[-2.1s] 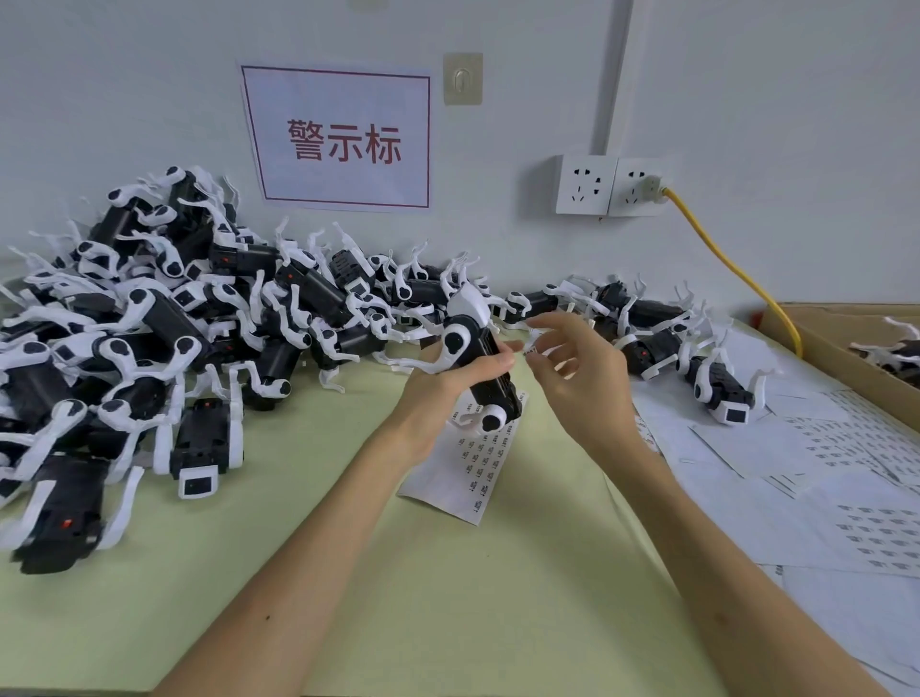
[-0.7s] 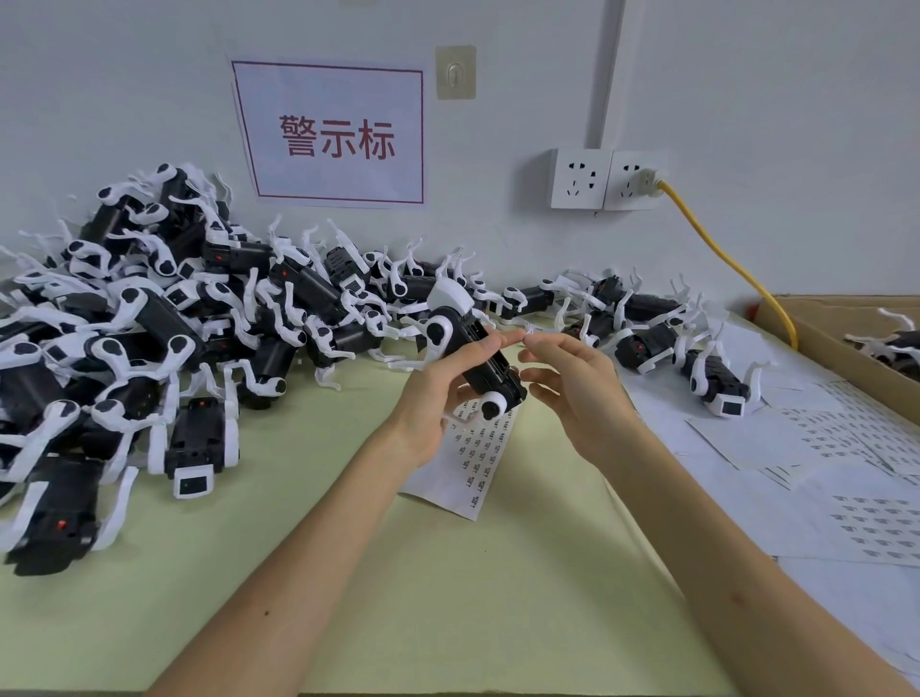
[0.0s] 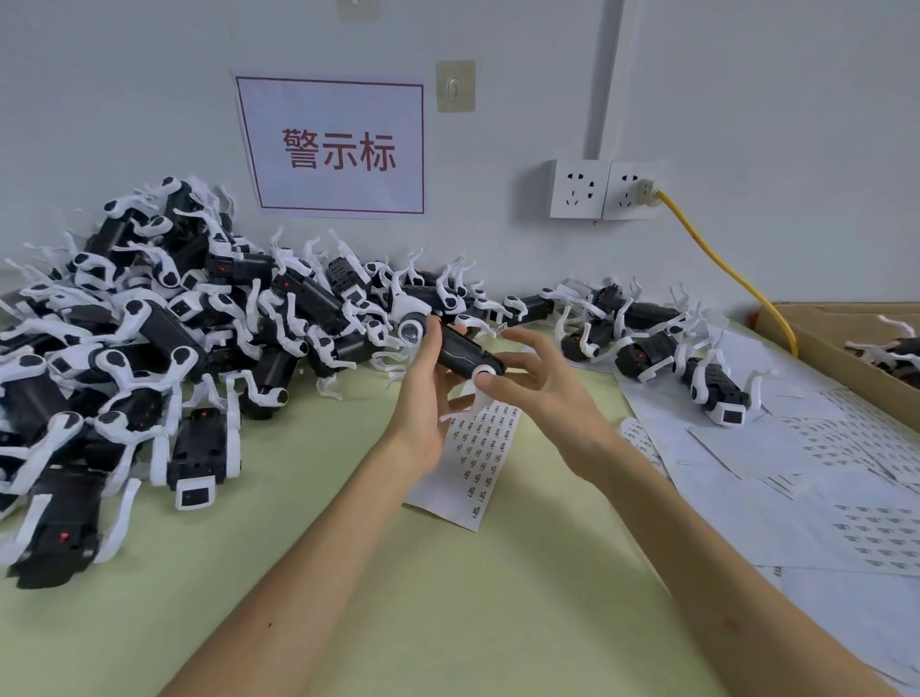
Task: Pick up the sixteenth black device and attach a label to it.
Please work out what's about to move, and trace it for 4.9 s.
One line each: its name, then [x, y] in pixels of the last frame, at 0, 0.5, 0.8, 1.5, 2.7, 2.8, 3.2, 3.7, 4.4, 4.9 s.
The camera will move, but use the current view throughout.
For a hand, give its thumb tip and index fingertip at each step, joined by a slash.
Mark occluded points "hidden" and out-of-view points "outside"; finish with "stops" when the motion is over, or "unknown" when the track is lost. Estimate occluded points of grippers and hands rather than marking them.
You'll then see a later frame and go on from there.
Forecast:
black robot dog toy with white legs: [457, 349] [527, 322] [494, 435] [486, 431] [514, 364] [502, 365] [485, 366] [494, 364] stops
left hand: [445, 313]/[485, 338] [489, 396]/[518, 391] [470, 388]/[495, 391] [494, 349]/[516, 393] [510, 364]/[536, 374] [503, 366]/[527, 378] [482, 366]/[503, 363] [500, 370]/[511, 352] [502, 377]/[505, 352] [500, 378]/[503, 352]
right hand: [472, 378]/[494, 333] [573, 316]/[584, 301] [558, 316]/[566, 304] [533, 338]/[534, 327] [540, 327]/[563, 306] [549, 325]/[568, 307] [518, 352]/[519, 359] [526, 345]/[523, 358] stops

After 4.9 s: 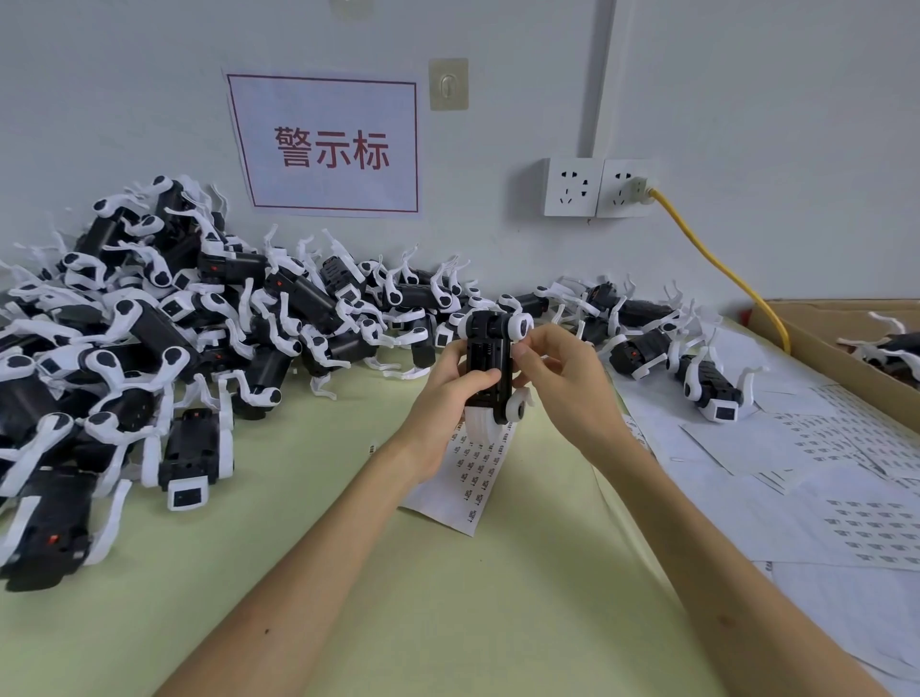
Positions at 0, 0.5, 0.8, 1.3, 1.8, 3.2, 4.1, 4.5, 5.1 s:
black robot dog toy with white legs: [489, 362] [488, 362] [490, 362] [489, 366] [489, 368] [487, 374] [487, 385] [485, 386] [509, 383]
left hand: [493, 376]/[497, 350] [498, 374]/[499, 344] [494, 365]/[513, 346] [494, 349]/[526, 356] [493, 333]/[525, 368] [505, 345]/[524, 368] [505, 374]/[502, 397] [505, 378]/[507, 401] [483, 353]/[508, 394]
right hand: [519, 346]/[517, 359] [517, 348]/[519, 364] [513, 336]/[518, 370] [502, 346]/[513, 376] [500, 344]/[523, 375] [504, 344]/[522, 324] [512, 357]/[520, 356] [513, 359]/[511, 345] [525, 352]/[534, 351]

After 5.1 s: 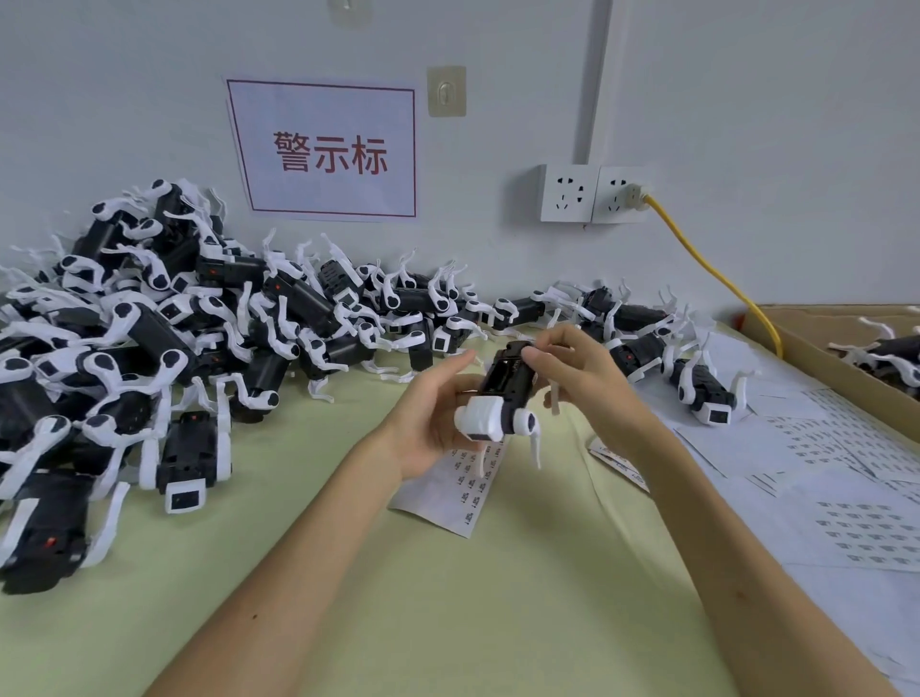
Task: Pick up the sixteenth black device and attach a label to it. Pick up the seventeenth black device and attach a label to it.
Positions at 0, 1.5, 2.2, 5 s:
black robot dog toy with white legs: [506, 387] [744, 390] [847, 394] hidden
black robot dog toy with white legs: [190, 453] [190, 453] [190, 453] [383, 352]
left hand: [480, 357]/[505, 397] [441, 414]/[422, 397] [443, 418]/[424, 410] [440, 407]/[418, 402]
right hand: [522, 355]/[531, 355] [678, 398]/[677, 359] [858, 417]/[856, 387] [387, 274]/[389, 291]

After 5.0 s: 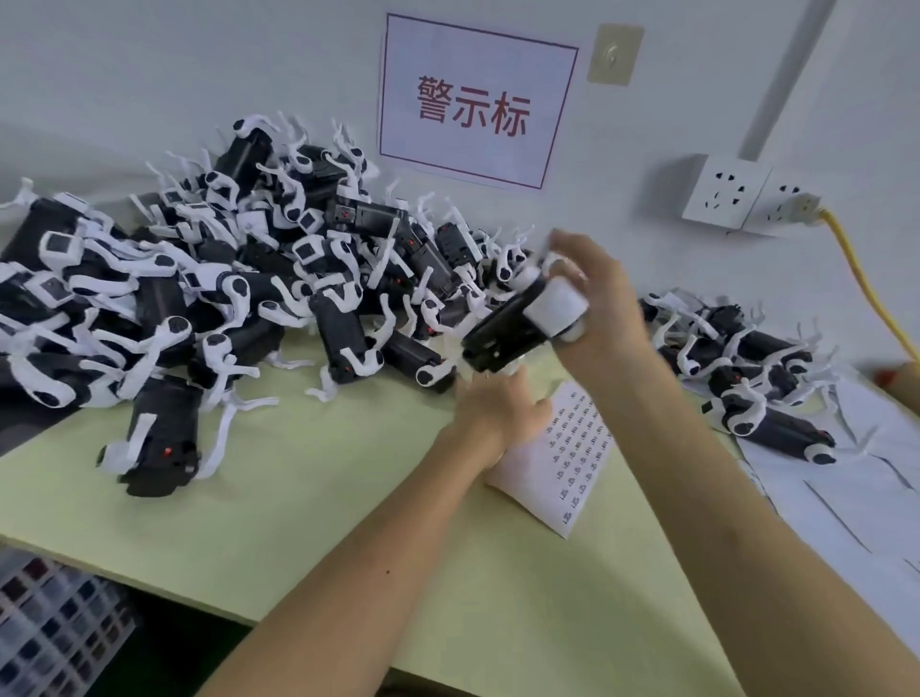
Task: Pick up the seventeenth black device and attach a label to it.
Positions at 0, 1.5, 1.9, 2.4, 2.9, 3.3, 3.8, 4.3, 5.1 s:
black robot dog toy with white legs: [520, 325] [553, 300] [593, 331] [541, 324] [520, 332] [536, 341] [552, 347] stops
white sheet of small labels: [556, 456] [556, 456] [556, 456] [556, 456] [556, 456] [562, 439] [582, 458] [542, 466] [542, 463]
left hand: [539, 394]/[512, 382] [568, 310]/[577, 317] [607, 343]/[610, 335] [559, 318]/[564, 341] [533, 307]/[539, 335] [560, 317]/[558, 340] [580, 321]/[583, 345] [586, 334]/[593, 356] [582, 333]/[582, 356]
right hand: [540, 242]/[540, 261] [571, 357]/[587, 300] [582, 365]/[622, 288] [609, 346]/[598, 316] [583, 421]/[605, 363] [589, 394]/[603, 343] [595, 373]/[600, 356] [600, 381]/[596, 393] [612, 368]/[602, 385]

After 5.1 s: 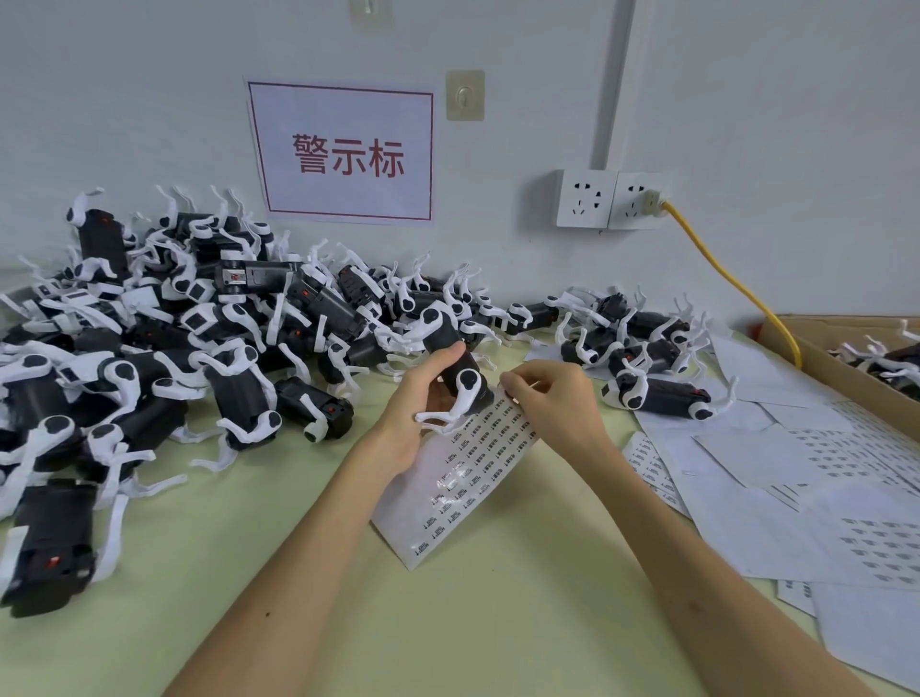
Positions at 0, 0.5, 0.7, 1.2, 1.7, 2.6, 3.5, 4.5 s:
black robot dog toy with white legs: [456, 364] [443, 365] [437, 358] [451, 361] [445, 359] [458, 356] [456, 355] [495, 321]
left hand: [468, 350]/[472, 370] [438, 340]/[451, 351] [431, 327]/[469, 382] [453, 330]/[469, 391] [448, 325]/[476, 375] [458, 334]/[487, 389] [454, 335]/[478, 354] [472, 384]/[480, 391]
right hand: [507, 374]/[500, 391] [534, 362]/[522, 367] [520, 372]/[507, 353] [510, 379]/[507, 350] [503, 366]/[519, 364] [508, 368]/[504, 371] [508, 351]/[492, 360] [553, 320]/[526, 326]

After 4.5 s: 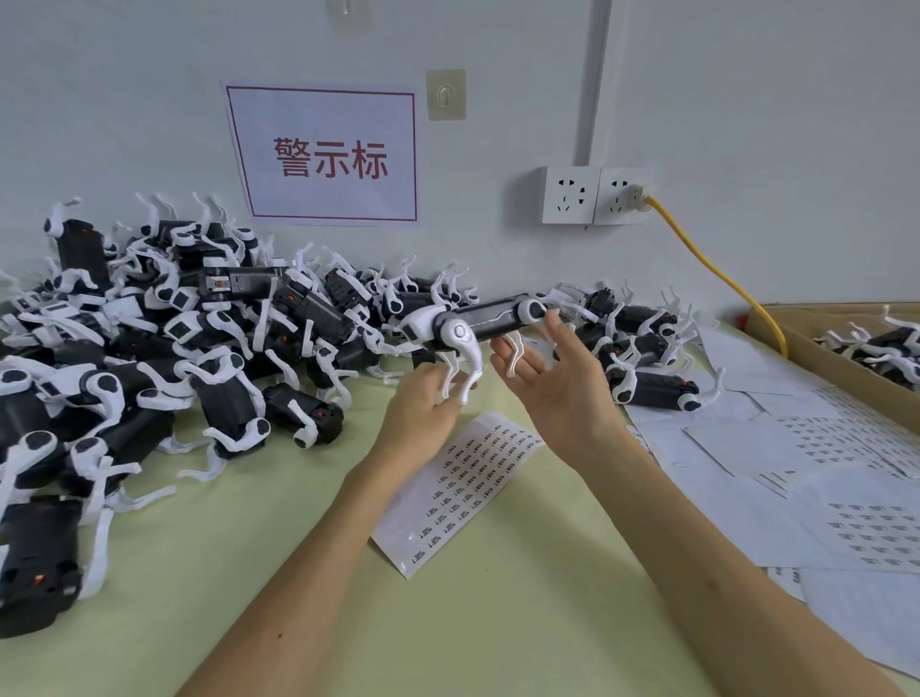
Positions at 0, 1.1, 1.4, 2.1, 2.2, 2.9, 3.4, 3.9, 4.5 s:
black robot dog toy with white legs: [482, 320] [458, 365] [460, 365] [464, 367] [464, 368] [465, 369] [463, 374] stops
left hand: [462, 384]/[470, 390] [456, 336]/[469, 356] [462, 337]/[466, 355] [465, 346]/[468, 355] [466, 348]/[470, 356] [472, 349]/[472, 357] [461, 337]/[489, 356] stops
right hand: [538, 318]/[513, 325] [487, 353]/[483, 366] [490, 356]/[486, 371] [494, 354]/[492, 369] [495, 354]/[493, 371] [491, 356]/[493, 370] [483, 359]/[486, 385] [480, 359]/[499, 393] [475, 369]/[497, 395]

